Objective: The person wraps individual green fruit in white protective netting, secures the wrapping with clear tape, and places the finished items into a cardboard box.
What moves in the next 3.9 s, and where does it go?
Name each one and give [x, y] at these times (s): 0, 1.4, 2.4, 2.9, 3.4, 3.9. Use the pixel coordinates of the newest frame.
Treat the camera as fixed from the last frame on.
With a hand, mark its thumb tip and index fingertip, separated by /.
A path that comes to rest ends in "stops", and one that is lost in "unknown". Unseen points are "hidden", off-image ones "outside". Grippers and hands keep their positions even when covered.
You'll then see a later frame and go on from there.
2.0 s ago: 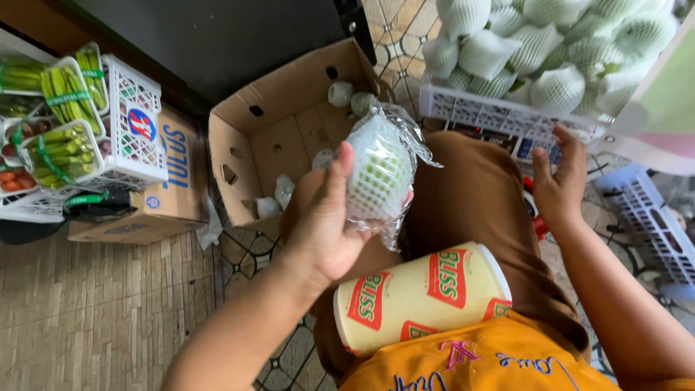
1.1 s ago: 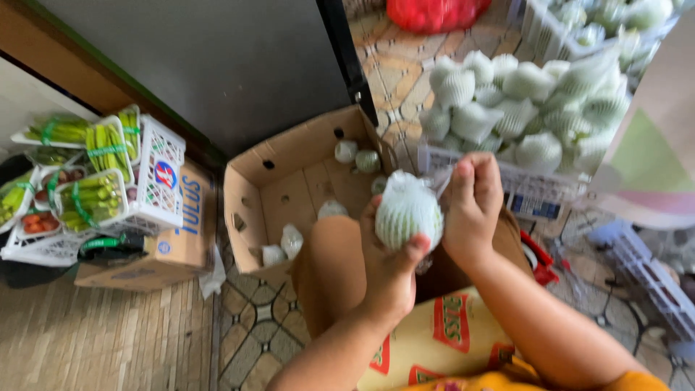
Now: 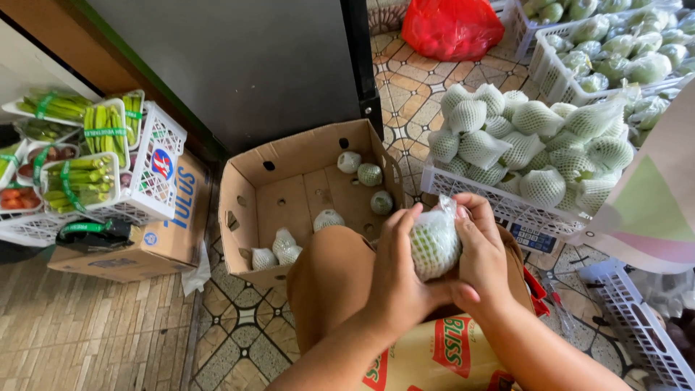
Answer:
green fruit in white foam net: [434, 244] [304, 234] stops
green fruit in white foam net: hidden [534, 185] [437, 222] [447, 256] [432, 262] [437, 291]
left hand: [467, 291]/[415, 210] [309, 248]/[312, 231] [421, 232]/[417, 204] [414, 271]/[423, 232] [410, 272]/[417, 242] [419, 292]/[430, 272]
right hand: [459, 210]/[454, 204] [519, 200]/[533, 168] [470, 231]/[464, 197] [483, 241]/[495, 237] [419, 306]/[410, 250] [430, 329]/[416, 285]

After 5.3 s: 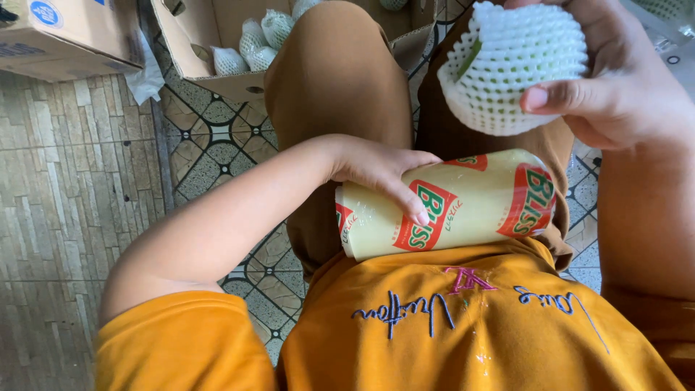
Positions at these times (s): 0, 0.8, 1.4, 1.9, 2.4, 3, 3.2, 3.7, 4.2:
green fruit in white foam net: [515, 67] [553, 84] [488, 116] [483, 121] [477, 126] [475, 105] [477, 107] [469, 114] [475, 133]
yellow Bliss cling film roll: [445, 203] [449, 201] [447, 208] [448, 208] [448, 208] [448, 206] [459, 201] [479, 206] [479, 206]
left hand: [423, 227]/[449, 182] [355, 232]/[350, 198] [366, 227]/[361, 199] [363, 203]/[362, 196] [364, 209]/[364, 216] [438, 212]/[420, 215] [444, 210]/[429, 221] [480, 222]/[490, 225] [480, 238]/[478, 238]
right hand: [532, 106]/[519, 15] [559, 123]/[557, 36] [493, 161]/[487, 72] [485, 166]/[479, 79] [477, 172]/[473, 85] [489, 127]/[461, 56] [481, 127]/[457, 59] [476, 150]/[448, 74] [478, 180]/[449, 96]

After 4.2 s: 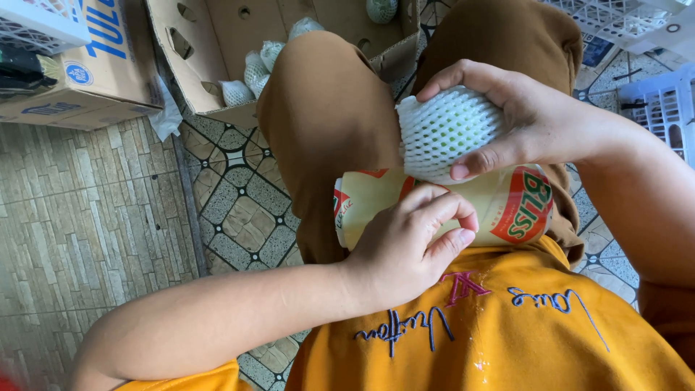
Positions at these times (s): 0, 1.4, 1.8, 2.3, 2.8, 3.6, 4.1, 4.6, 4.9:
green fruit in white foam net: [451, 134] [465, 155] [476, 143] [484, 142] [488, 142] [479, 196] [470, 192] [458, 182] [449, 189]
yellow Bliss cling film roll: [443, 207] [443, 207] [443, 207] [443, 207] [443, 207] [460, 213] [464, 205] [455, 205] [455, 205]
left hand: [468, 233]/[467, 233] [477, 202]/[477, 189] [448, 183]/[472, 188] [454, 180]/[475, 186] [466, 181]/[480, 188] [549, 283]/[558, 295] [479, 128]/[470, 128] [458, 118]/[453, 129] [455, 135]/[456, 128]
right hand: [458, 177]/[423, 101] [501, 171]/[444, 118] [521, 158]/[494, 161] [568, 205]/[564, 211] [540, 86]/[479, 80] [515, 230]/[453, 200] [513, 182]/[499, 172] [485, 132]/[488, 138] [454, 240]/[436, 153]

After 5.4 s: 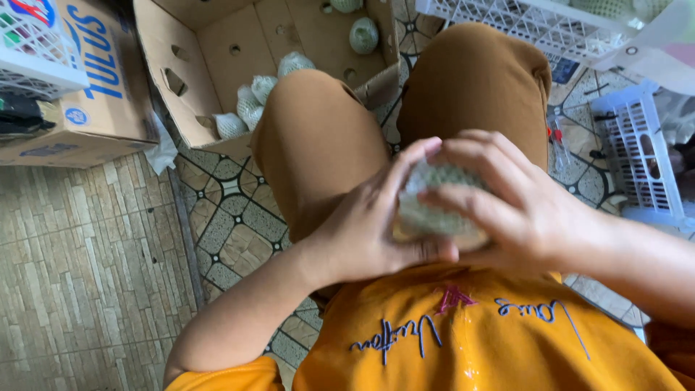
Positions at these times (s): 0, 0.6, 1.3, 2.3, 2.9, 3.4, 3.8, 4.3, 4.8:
green fruit in white foam net: [440, 201] [484, 217] [472, 202] [467, 111] [458, 149] [394, 137] [393, 164] [364, 163] [364, 100]
red and clear utility knife: [558, 142] [558, 142] [558, 142] [669, 154] [531, 156] [468, 222] [522, 215] [516, 174] [386, 262]
left hand: [450, 258]/[433, 143] [465, 284]/[508, 215] [459, 258]/[475, 157] [459, 127]/[469, 103] [446, 182]/[459, 130] [387, 151]/[416, 123] [365, 191]/[420, 147] [334, 206]/[410, 142] [330, 147]/[405, 75]
right hand: [435, 258]/[436, 194] [467, 197]/[432, 195] [576, 58]/[538, 77] [603, 177]/[622, 176] [517, 181]/[515, 164] [513, 251]/[477, 225] [574, 247]/[535, 225] [554, 207]/[520, 180] [448, 264]/[419, 252]

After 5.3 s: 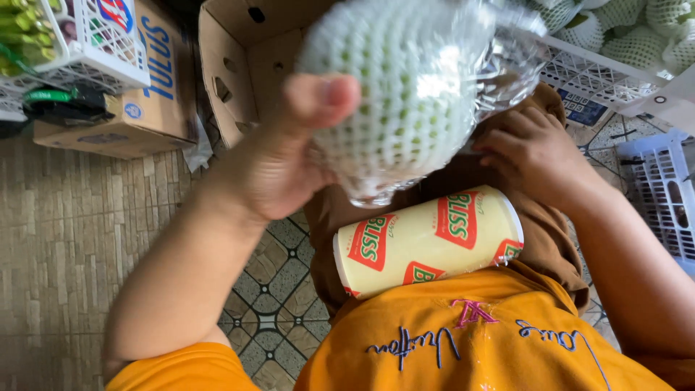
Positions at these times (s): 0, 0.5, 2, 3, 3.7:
green fruit in white foam net: [391, 89] [450, 88] [305, 75] [351, 93] [323, 83]
left hand: [341, 94]/[406, 49] [458, 133]/[444, 77] [324, 92]/[284, 72] [363, 97]/[352, 74] [318, 70]/[306, 55]
right hand: [483, 156]/[482, 143] [545, 68]/[482, 75] [446, 158]/[449, 156] [555, 154]/[554, 148] outside

